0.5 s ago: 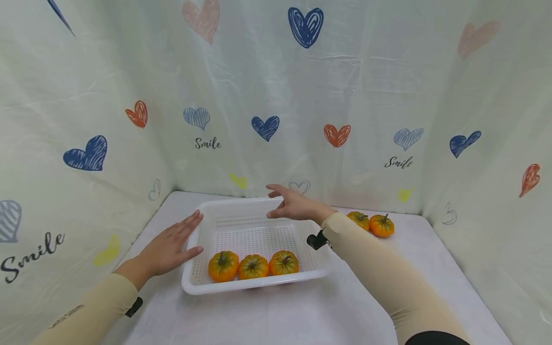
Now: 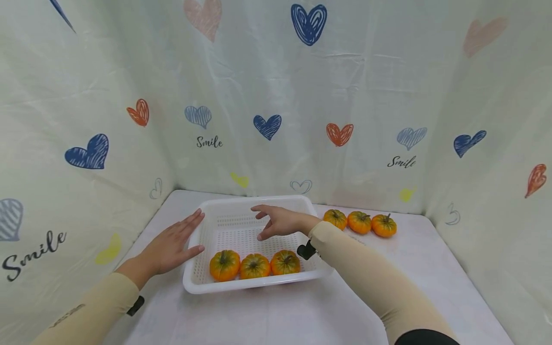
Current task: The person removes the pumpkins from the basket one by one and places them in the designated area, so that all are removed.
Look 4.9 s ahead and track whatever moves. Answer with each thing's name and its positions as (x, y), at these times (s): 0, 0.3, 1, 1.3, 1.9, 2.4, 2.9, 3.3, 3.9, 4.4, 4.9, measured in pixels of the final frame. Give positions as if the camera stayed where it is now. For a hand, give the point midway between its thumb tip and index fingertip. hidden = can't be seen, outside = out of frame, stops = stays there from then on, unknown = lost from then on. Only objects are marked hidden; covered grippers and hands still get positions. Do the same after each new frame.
small orange pumpkin: (254, 267) (254, 267) (254, 267) (254, 265) (252, 258) (252, 255) (254, 251) (254, 251) (255, 247) (258, 235) (273, 214)
right hand: (250, 225) (252, 233) (252, 251) (251, 245) (255, 254) (251, 252) (252, 252) (251, 252) (252, 248) (254, 236) (270, 214)

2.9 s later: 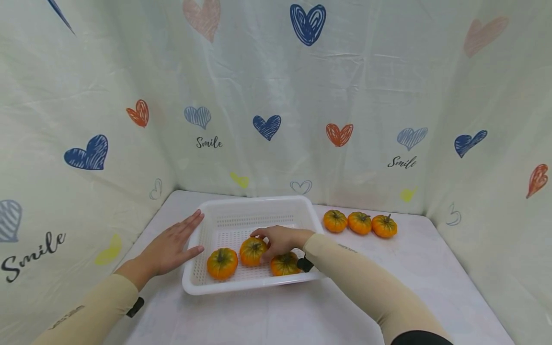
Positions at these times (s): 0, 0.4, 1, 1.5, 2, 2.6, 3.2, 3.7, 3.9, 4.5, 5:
small orange pumpkin: (254, 252) (254, 252) (255, 248) (258, 236) (273, 214) (322, 201) (344, 224) (343, 239) stops
right hand: (251, 253) (250, 253) (252, 249) (254, 236) (269, 215) (320, 200) (344, 224) (342, 240) stops

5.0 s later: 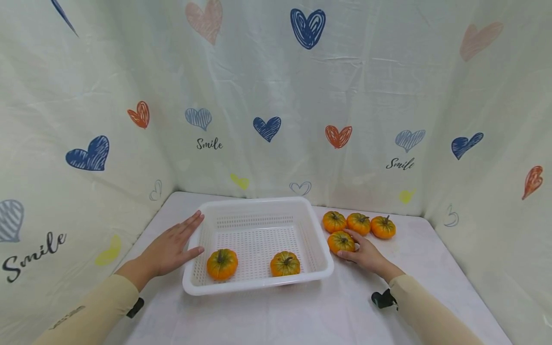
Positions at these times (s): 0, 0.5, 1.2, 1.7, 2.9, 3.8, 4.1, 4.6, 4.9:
small orange pumpkin: (285, 265) (285, 265) (285, 265) (285, 265) (285, 265) (285, 265) (285, 265) (281, 265) (267, 265)

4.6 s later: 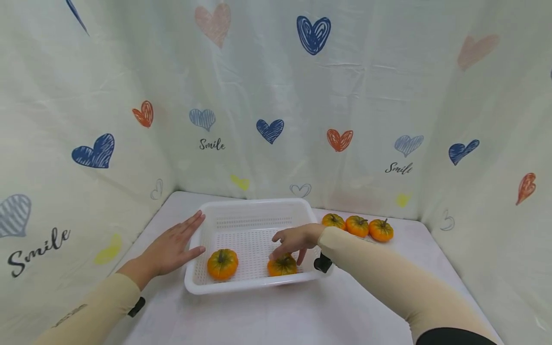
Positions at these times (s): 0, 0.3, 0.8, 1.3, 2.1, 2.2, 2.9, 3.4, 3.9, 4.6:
small orange pumpkin: (282, 265) (268, 266) (254, 266) (255, 267) (252, 261) (253, 260) (253, 260) (254, 259) (256, 253) (263, 239)
right hand: (267, 253) (256, 249) (249, 250) (251, 256) (250, 262) (250, 260) (250, 262) (250, 260) (251, 254) (259, 241)

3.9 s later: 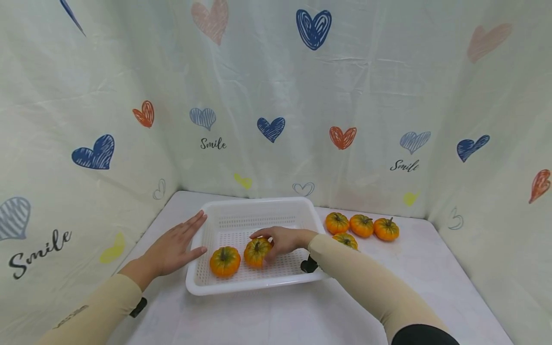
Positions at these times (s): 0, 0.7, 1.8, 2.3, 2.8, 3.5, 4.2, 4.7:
small orange pumpkin: (258, 253) (265, 239) (290, 220) (321, 213) (347, 219) (374, 233) (376, 243) (374, 248)
right hand: (253, 254) (261, 241) (287, 220) (318, 213) (347, 218) (375, 231) (377, 243) (373, 248)

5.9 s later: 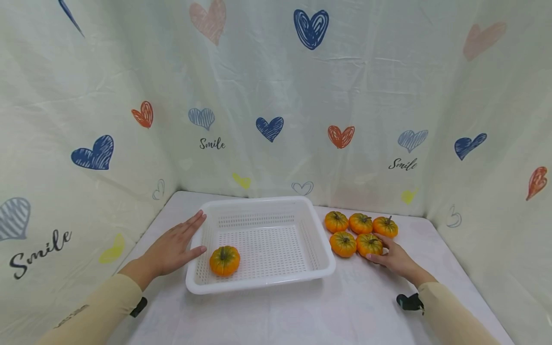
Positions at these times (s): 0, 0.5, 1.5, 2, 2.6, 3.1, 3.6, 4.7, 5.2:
right hand: (370, 247) (370, 247) (372, 248) (388, 245) (380, 201) (329, 183) (273, 192) (232, 231) (230, 242)

